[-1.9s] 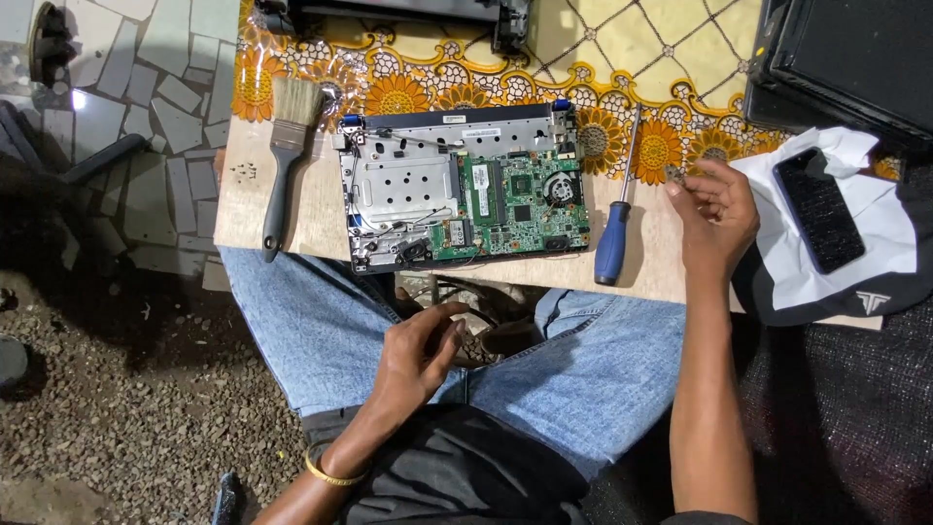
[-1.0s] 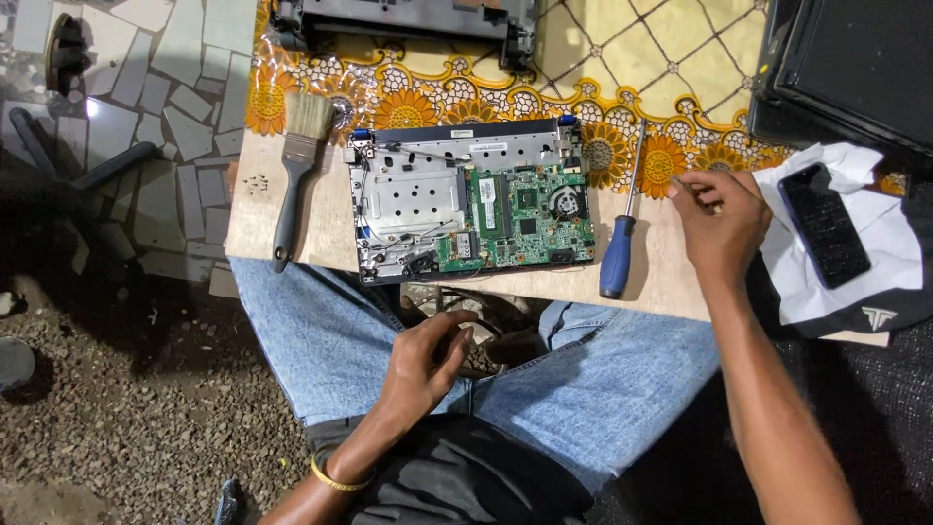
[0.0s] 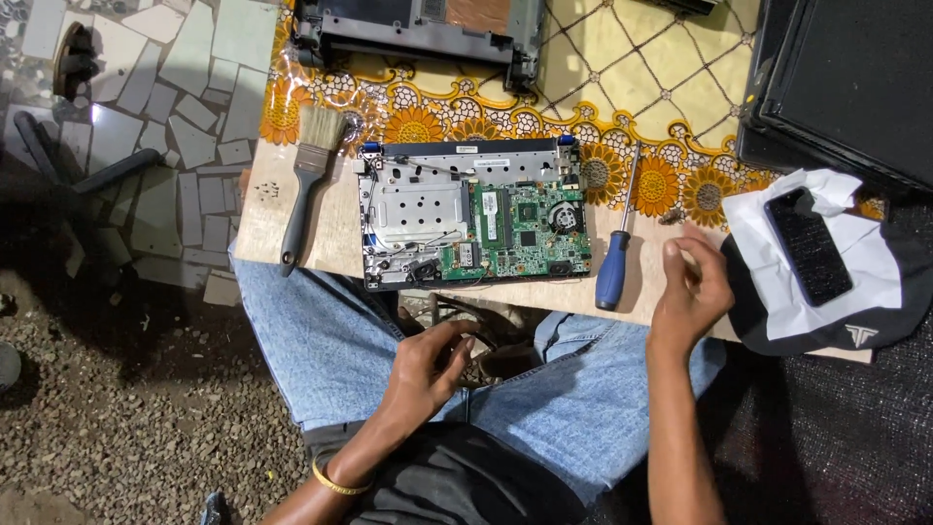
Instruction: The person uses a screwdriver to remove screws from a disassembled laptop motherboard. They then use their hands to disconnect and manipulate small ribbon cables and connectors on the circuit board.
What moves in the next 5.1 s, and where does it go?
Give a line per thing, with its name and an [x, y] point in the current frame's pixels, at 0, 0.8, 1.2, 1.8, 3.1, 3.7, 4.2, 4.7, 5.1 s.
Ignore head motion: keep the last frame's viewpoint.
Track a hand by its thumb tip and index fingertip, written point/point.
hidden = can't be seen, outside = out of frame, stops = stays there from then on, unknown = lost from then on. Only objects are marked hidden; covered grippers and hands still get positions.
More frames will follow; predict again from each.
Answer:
blue-handled screwdriver: [620, 239] [639, 271] [514, 287] [153, 313] [234, 329] [101, 435] [182, 410] [176, 383] [201, 420]
left hand: [472, 343]/[482, 330] [532, 352]/[541, 339] [487, 349]/[493, 288] outside/[7, 275] unknown
right hand: [666, 242]/[672, 243] [644, 310]/[645, 292] [595, 341]/[593, 332] [532, 272]/[518, 272] [509, 296]/[504, 321] [445, 309]/[446, 321] [444, 302]/[437, 322] [460, 302]/[455, 325] [459, 295]/[456, 324]

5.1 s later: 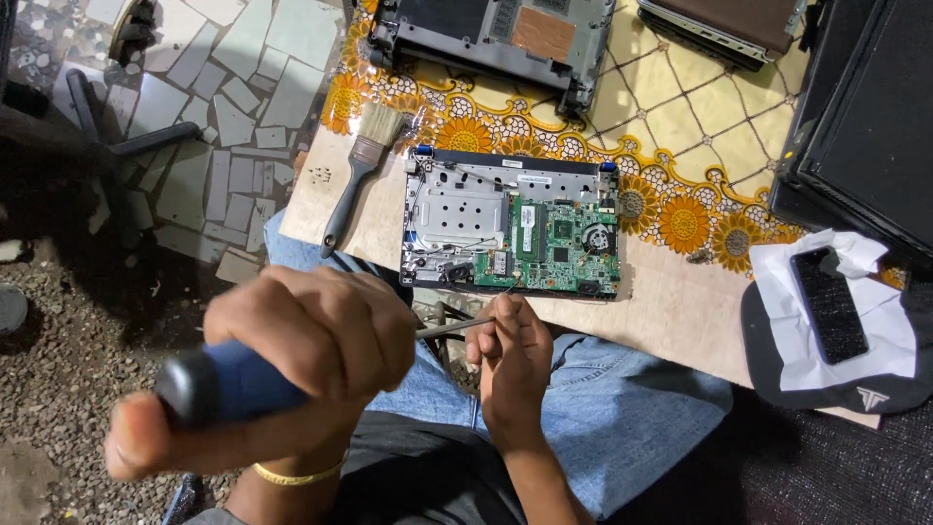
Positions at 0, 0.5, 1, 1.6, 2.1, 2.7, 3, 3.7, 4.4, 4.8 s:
blue-handled screwdriver: [292, 369] [333, 385] [134, 383] [90, 359] [111, 335] [49, 345] [47, 368] [49, 368] [194, 320] [360, 269]
left hand: [117, 434]/[321, 399] [201, 440]/[374, 411] outside/[188, 401] outside/[154, 370] outside/[166, 347] outside/[105, 371] outside/[106, 385] outside/[109, 380] [24, 358]/[213, 337] [318, 267]/[391, 271]
right hand: [499, 300]/[493, 328] [504, 294]/[482, 326] [430, 171]/[419, 143] [418, 169]/[409, 155] [415, 168]/[415, 162] [417, 168]/[423, 142] [416, 169]/[424, 143] [410, 166]/[407, 159] [526, 218]/[525, 213] [491, 268]/[500, 256]

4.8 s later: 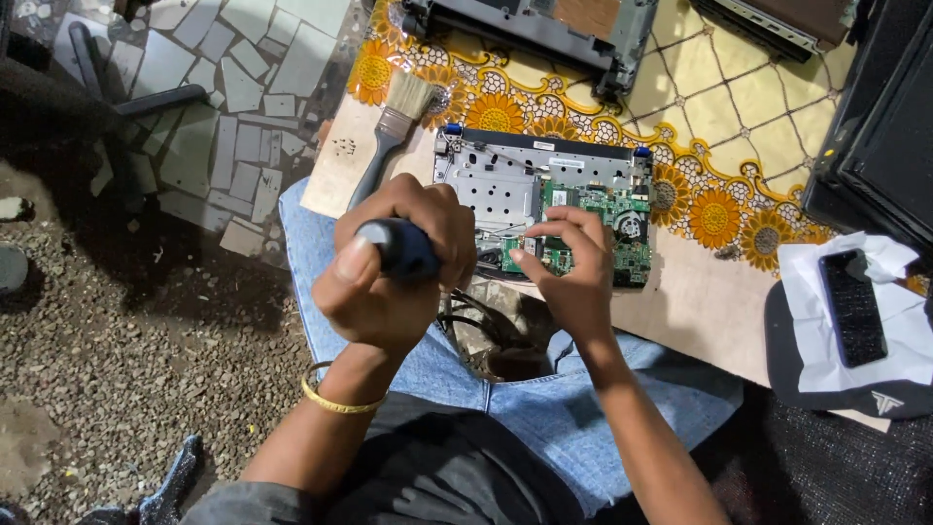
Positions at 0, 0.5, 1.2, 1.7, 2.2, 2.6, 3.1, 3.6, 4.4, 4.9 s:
blue-handled screwdriver: [414, 251] [463, 228] [500, 212] [534, 223] [568, 230] [605, 235] [599, 246] [594, 254] [638, 258] hidden
left hand: [376, 247]/[442, 254] [436, 216]/[486, 235] [474, 202]/[517, 222] [520, 224]/[542, 208] [564, 244]/[575, 198] [576, 226]/[630, 204] [615, 272]/[642, 201] [604, 319]/[680, 251] [658, 274]/[660, 230] [602, 257]/[668, 218]
right hand: [517, 254]/[527, 242] [527, 253]/[531, 240] [524, 253]/[533, 245] [528, 251]/[536, 242] [542, 267]/[541, 239] [565, 251]/[570, 205] [562, 260]/[564, 216] [592, 290]/[602, 287] [574, 223]/[572, 226] [571, 282]/[571, 268]

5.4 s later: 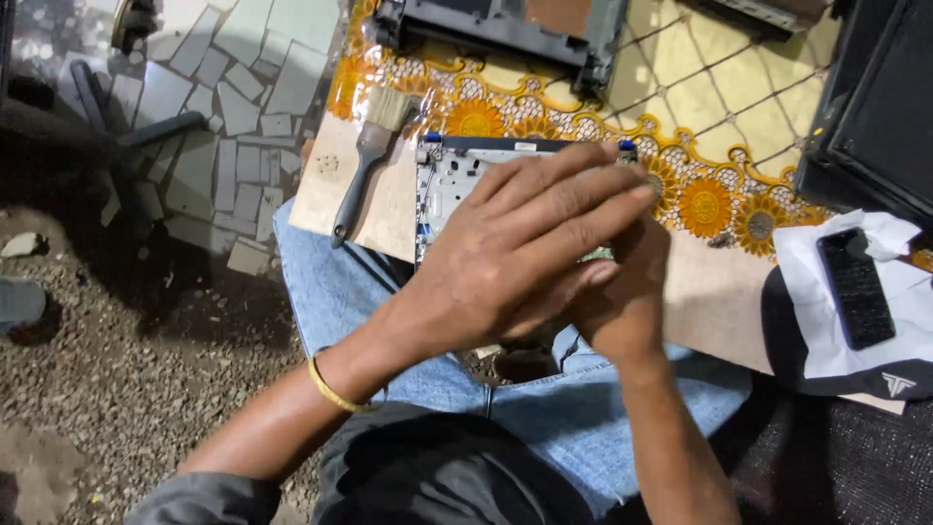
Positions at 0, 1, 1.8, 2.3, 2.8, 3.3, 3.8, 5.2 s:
blue-handled screwdriver: hidden hidden hidden [769, 281] [678, 251] stops
thin cable with power jack connector: [477, 162] [477, 162] [477, 162] [477, 162] [477, 162] [477, 162] [468, 154] [410, 163]
left hand: [610, 268]/[644, 194] [605, 295]/[664, 239] [593, 323]/[661, 285] [407, 225]/[417, 219] [410, 264]/[404, 241] [423, 171]/[423, 148] [419, 171]/[423, 150] [414, 178]/[420, 157]
right hand: [534, 260]/[557, 257] [560, 275]/[581, 271] [564, 290]/[577, 266] [763, 250]/[797, 233] [662, 237]/[702, 224] [581, 196]/[593, 186] [514, 176]/[514, 163] [427, 159]/[428, 145]

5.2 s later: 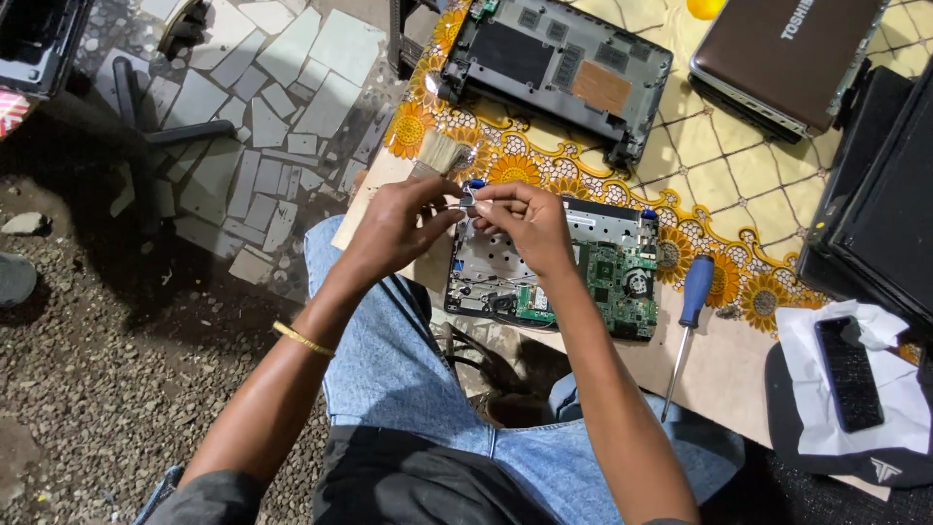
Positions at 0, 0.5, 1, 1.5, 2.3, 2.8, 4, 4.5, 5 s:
thin cable with power jack connector: [472, 207] [474, 204] [472, 204] [471, 202] [475, 203] [480, 205] [473, 208] [465, 206] [510, 210]
left hand: [462, 218]/[472, 200] [444, 205]/[451, 207] [451, 192]/[464, 198] [458, 194]/[468, 194] [463, 190]/[464, 192] [471, 205]/[467, 203] [456, 212]/[455, 187] [425, 221]/[422, 208] [461, 213]/[463, 199]
right hand: [477, 203]/[477, 190] [499, 207]/[503, 198] [492, 219]/[491, 205] [497, 221]/[491, 204] [497, 219]/[492, 204] [493, 221]/[497, 206] [510, 217]/[504, 206] [521, 215]/[517, 207] [560, 225]/[558, 218]

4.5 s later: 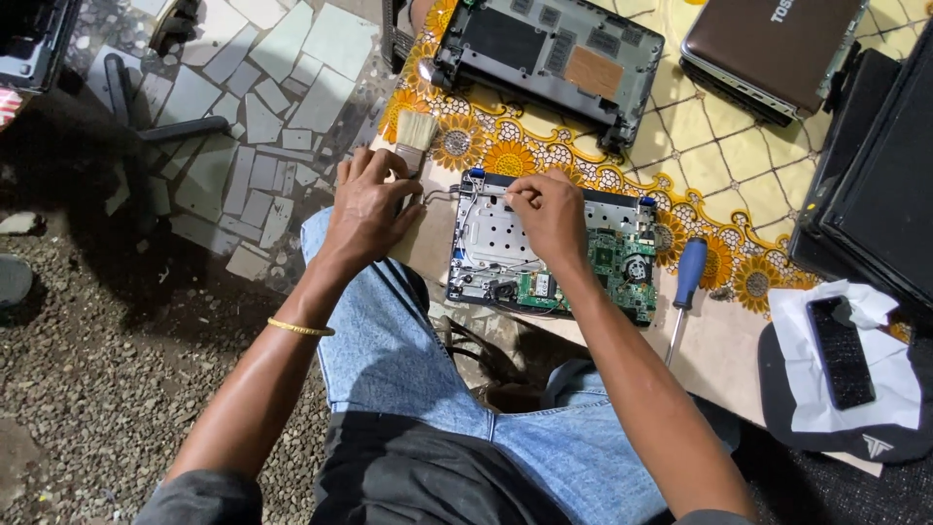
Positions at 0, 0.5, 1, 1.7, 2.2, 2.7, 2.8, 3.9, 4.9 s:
thin cable with power jack connector: [459, 191] [503, 194] [508, 194] [478, 187] [479, 189] [478, 188] [474, 187] [481, 185] [482, 186]
left hand: [420, 208]/[416, 195] [455, 199]/[457, 185] [465, 195]/[467, 183] [460, 195]/[462, 185] [464, 197]/[461, 192] [462, 193]/[467, 189] [455, 194]/[463, 190] [472, 185]/[473, 180] [466, 193]/[474, 196]
right hand: [515, 200]/[511, 193] [554, 209]/[551, 202] [562, 212]/[560, 204] [480, 199]/[480, 172] [478, 200]/[481, 178] [481, 197]/[484, 178] stops

